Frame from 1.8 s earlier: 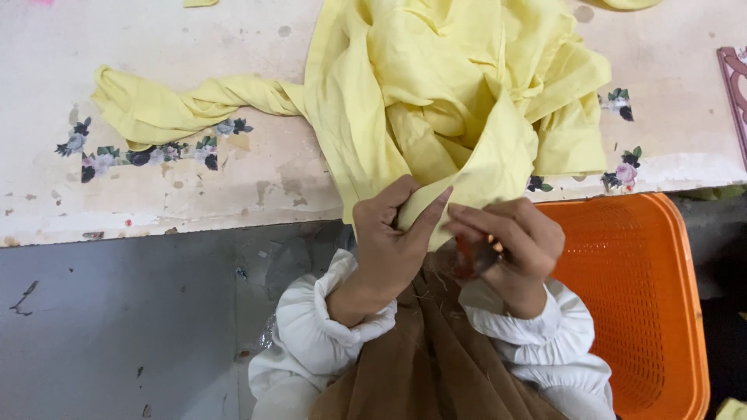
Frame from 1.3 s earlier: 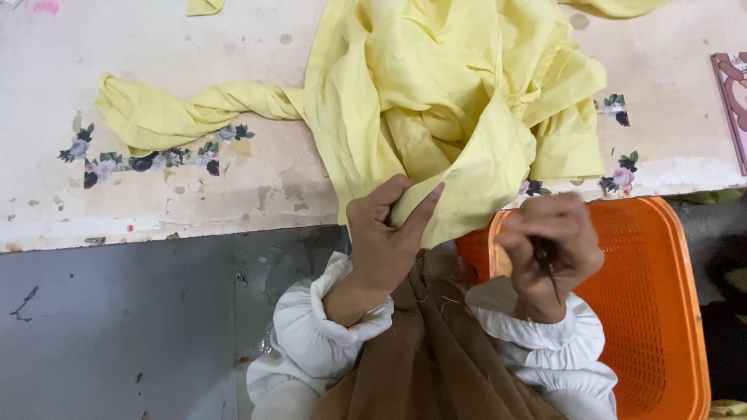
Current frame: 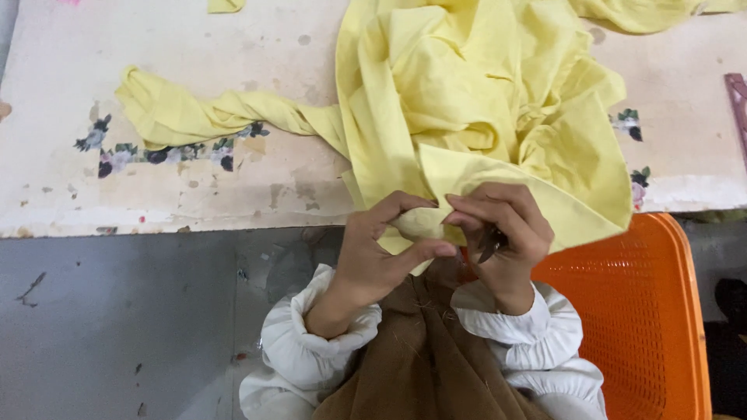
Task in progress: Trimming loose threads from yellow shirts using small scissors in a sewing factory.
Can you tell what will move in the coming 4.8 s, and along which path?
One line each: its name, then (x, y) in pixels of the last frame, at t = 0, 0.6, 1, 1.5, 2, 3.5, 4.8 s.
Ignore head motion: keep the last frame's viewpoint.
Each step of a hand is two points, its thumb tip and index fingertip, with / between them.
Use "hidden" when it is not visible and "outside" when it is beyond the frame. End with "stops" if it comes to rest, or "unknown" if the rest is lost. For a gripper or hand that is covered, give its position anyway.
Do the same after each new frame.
yellow shirt: (461, 111) (448, 128) (447, 129) (451, 138) stops
small dark thread scissors: (490, 241) (494, 221) (475, 226) (477, 249) (462, 267) (512, 257) (488, 255)
left hand: (448, 238)/(436, 216) (422, 229)/(405, 217) (426, 232)/(408, 222) (426, 230)/(429, 214) (420, 237)/(421, 237) (430, 255)/(428, 249) (433, 253)/(434, 239)
right hand: (443, 205)/(449, 200) (474, 233)/(487, 204) (455, 231)/(467, 225) (442, 217)/(450, 215) (432, 234)/(437, 226) (476, 268)/(490, 244) (451, 257)/(470, 228)

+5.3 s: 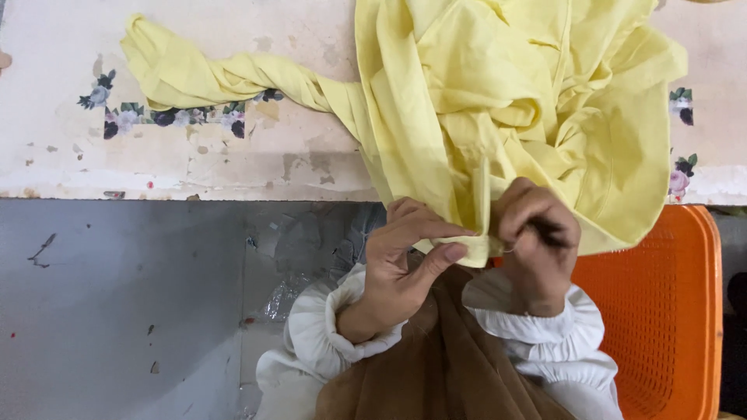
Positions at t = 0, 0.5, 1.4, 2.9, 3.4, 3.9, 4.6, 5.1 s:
yellow shirt: (496, 111) (498, 113) (524, 98) (448, 122) (462, 122) (468, 123) (476, 128) (492, 109)
small dark thread scissors: (549, 232) (505, 235) (529, 207) hidden hidden hidden (481, 234) (507, 257)
left hand: (468, 247)/(471, 236) (459, 245)/(465, 232) (462, 255)/(460, 243) (412, 228)/(392, 164) (419, 247)/(387, 157) (419, 237)/(379, 143) (421, 254)/(385, 150) (392, 233)/(365, 210)
right hand: (531, 243)/(514, 227) (487, 238)/(498, 230) (495, 224)/(512, 170) unknown

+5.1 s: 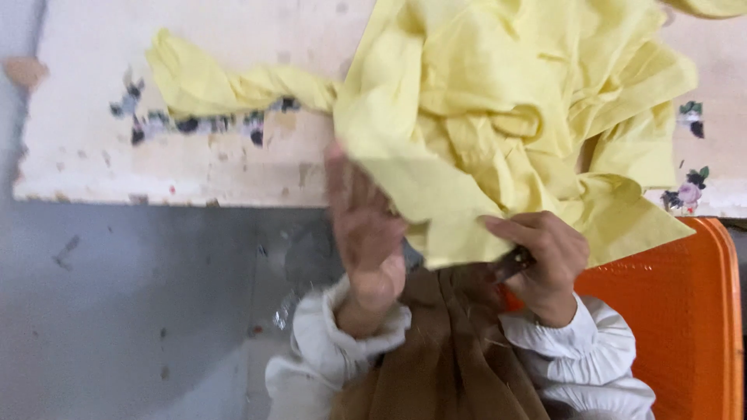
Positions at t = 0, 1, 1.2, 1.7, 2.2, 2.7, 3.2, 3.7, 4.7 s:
yellow shirt: (496, 123) (498, 140) (498, 136) (492, 131) (488, 121) (489, 115) (491, 115) (487, 110) (498, 111)
small dark thread scissors: (511, 264) (556, 217) (523, 213) (499, 341) (541, 185) (554, 172) (583, 228) (545, 237) (531, 236)
left hand: (401, 237)/(375, 214) (365, 210)/(387, 172) (404, 208)/(434, 182) (386, 198)/(405, 170) (398, 210)/(402, 220) (430, 239)/(435, 234) (457, 241)/(466, 223) (446, 249)/(466, 224) (444, 218)/(475, 183)
right hand: (486, 233)/(490, 229) (503, 191)/(510, 194) (487, 178)/(507, 167) (452, 347)/(459, 314) (489, 160)/(497, 171) (511, 144)/(514, 155) (538, 201)/(541, 187) (502, 231)/(516, 209) (513, 251)/(539, 215)

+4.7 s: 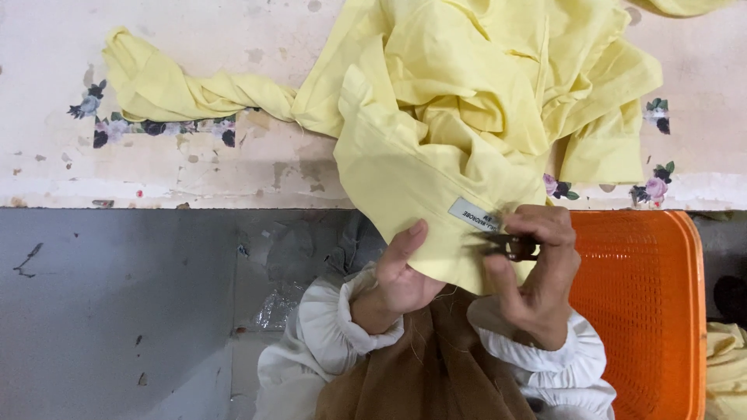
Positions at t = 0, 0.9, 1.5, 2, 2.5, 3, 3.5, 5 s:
yellow shirt: (473, 117) (476, 128) (475, 129) (480, 132) (478, 130) (476, 129) (475, 130) (486, 114)
small dark thread scissors: (508, 244) (589, 242) (546, 246) (529, 247) (553, 251) (564, 249) (544, 245) (574, 312)
left hand: (422, 226)/(452, 189) (422, 238)/(448, 191) (398, 227)/(416, 176) (399, 216)/(415, 174) (403, 228)/(420, 176) (392, 230)/(406, 172) (396, 235)/(405, 174) (428, 202)/(428, 145)
right hand: (491, 260)/(515, 222) (545, 212)/(538, 229) (522, 273)/(562, 207) (501, 248)/(513, 240) (506, 220)/(512, 218) (578, 273)/(556, 221) (522, 236)/(526, 225) (539, 290)/(535, 302)

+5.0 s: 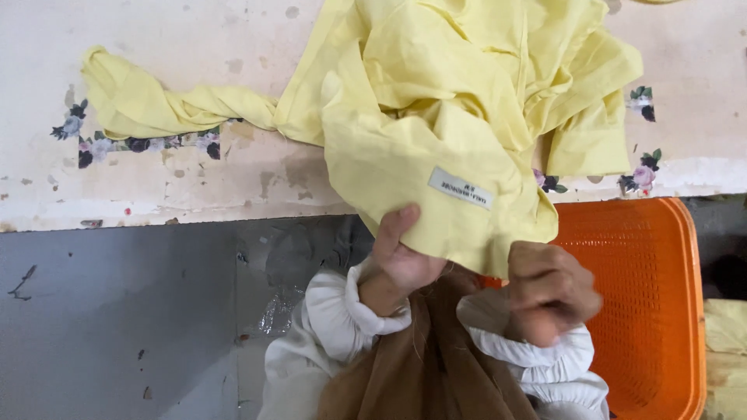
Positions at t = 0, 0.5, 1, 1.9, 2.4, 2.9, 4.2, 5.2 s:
yellow shirt: (461, 117) (461, 124) (464, 133) (462, 113) (448, 81) (448, 80) (445, 147) (484, 110)
small dark thread scissors: (560, 309) (530, 301) (559, 327) (556, 262) (527, 169) (556, 233) (583, 248) (607, 188)
left hand: (410, 208)/(406, 150) (415, 192)/(419, 153) (408, 192)/(418, 147) (462, 215)/(461, 180) (457, 184)/(455, 151) (448, 173)/(451, 153) (499, 271)/(475, 264) (518, 177)/(504, 167)
right hand: (524, 289)/(522, 300) (493, 320)/(500, 285) (523, 311)/(509, 311) (523, 220)/(519, 220) (498, 140)/(515, 117) (577, 210)/(537, 217) (540, 220)/(536, 218) (605, 156)/(581, 169)

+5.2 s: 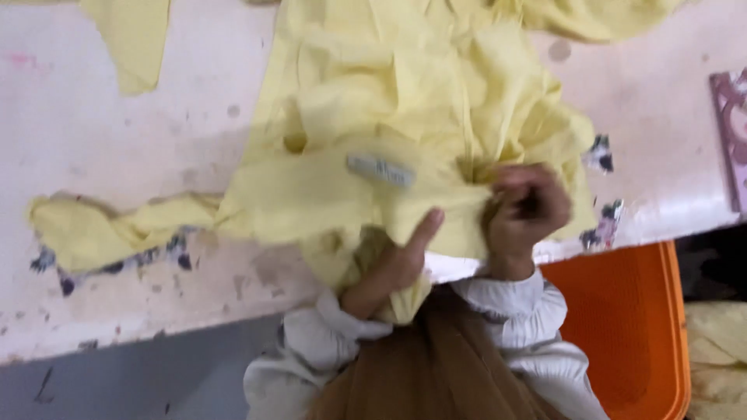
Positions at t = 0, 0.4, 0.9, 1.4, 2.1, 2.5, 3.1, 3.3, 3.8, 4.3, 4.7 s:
yellow shirt: (409, 140) (402, 132) (397, 124) (386, 137) (390, 146) (393, 144) (398, 144) (397, 125) (340, 114) (337, 101) (358, 138)
small dark thread scissors: (529, 207) (573, 242) (463, 247) (556, 244) (569, 288) (561, 283) (548, 242) (544, 232) (619, 127) outside outside
left hand: (447, 204)/(443, 186) (389, 201)/(425, 190) (408, 208)/(459, 195) (343, 206)/(371, 166) (444, 254)/(447, 230) (448, 253)/(448, 231) (424, 255)/(434, 227) (446, 288)/(418, 185) outside/(111, 13) outside (145, 34)/(101, 54)
right hand: (520, 179)/(507, 186) (557, 208)/(541, 196) (437, 209)/(433, 208) (541, 216)/(553, 190) (543, 247)/(545, 235) (533, 236)/(533, 231) (527, 231)/(514, 223) (496, 221)/(501, 221) (553, 155)/(556, 134) (680, 84)/(692, 71) outside

